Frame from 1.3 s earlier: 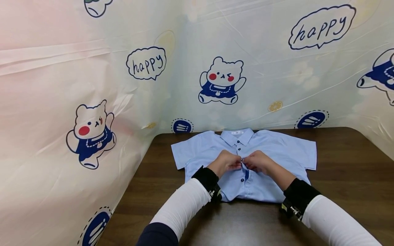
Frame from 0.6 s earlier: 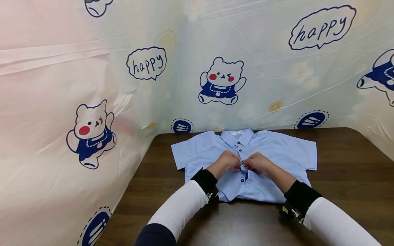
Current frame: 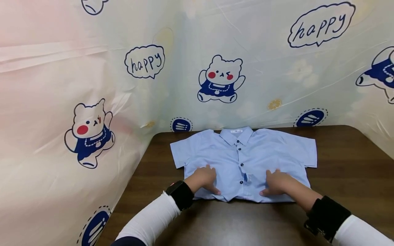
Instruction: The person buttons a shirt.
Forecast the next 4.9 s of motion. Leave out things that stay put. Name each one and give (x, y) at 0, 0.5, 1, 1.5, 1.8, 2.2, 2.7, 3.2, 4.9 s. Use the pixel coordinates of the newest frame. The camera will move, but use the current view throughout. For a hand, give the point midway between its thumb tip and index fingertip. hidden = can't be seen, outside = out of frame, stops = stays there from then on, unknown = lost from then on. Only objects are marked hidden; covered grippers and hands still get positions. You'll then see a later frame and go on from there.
light blue button-up shirt: (243, 163) (242, 155) (242, 156) stops
left hand: (212, 181) (212, 173) (229, 170) (231, 171) (235, 171) (236, 171) (236, 169) (237, 167) (210, 173)
right hand: (259, 183) (257, 172) (251, 164) (245, 170) (241, 169) (239, 169) (238, 169) (238, 171) (267, 174)

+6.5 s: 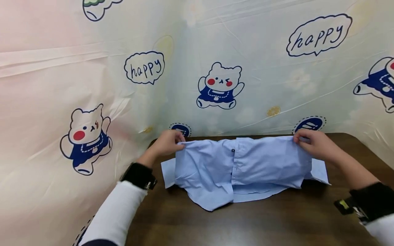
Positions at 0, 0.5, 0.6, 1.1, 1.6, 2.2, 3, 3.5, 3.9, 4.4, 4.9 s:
left hand: (178, 146) (186, 153) (187, 157) (211, 143) (220, 147) (219, 148) (226, 151) (224, 157) stops
right hand: (290, 143) (265, 148) (264, 149) (239, 142) (225, 147) (228, 148) (228, 148) (227, 158) (227, 161) stops

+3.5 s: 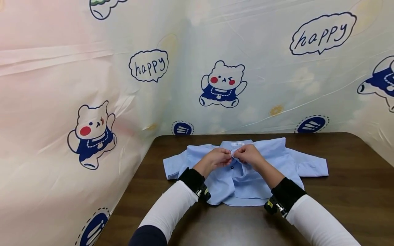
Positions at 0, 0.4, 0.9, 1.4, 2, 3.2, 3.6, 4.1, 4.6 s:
left hand: (226, 155) (227, 155) (227, 156) (228, 158) (217, 174) (228, 160) (226, 161) (230, 162) (231, 160)
right hand: (229, 156) (229, 158) (230, 159) (232, 158) (240, 165) (235, 158) stops

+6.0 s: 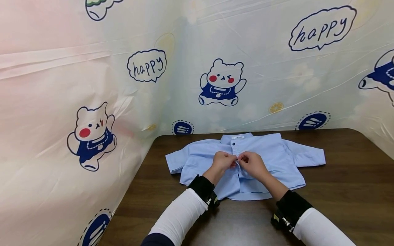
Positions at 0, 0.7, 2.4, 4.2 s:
light blue button-up shirt: (243, 166) (243, 166) (242, 168) (244, 175)
left hand: (231, 159) (232, 163) (186, 146) (184, 202)
right hand: (233, 161) (235, 163) (276, 139) (293, 204)

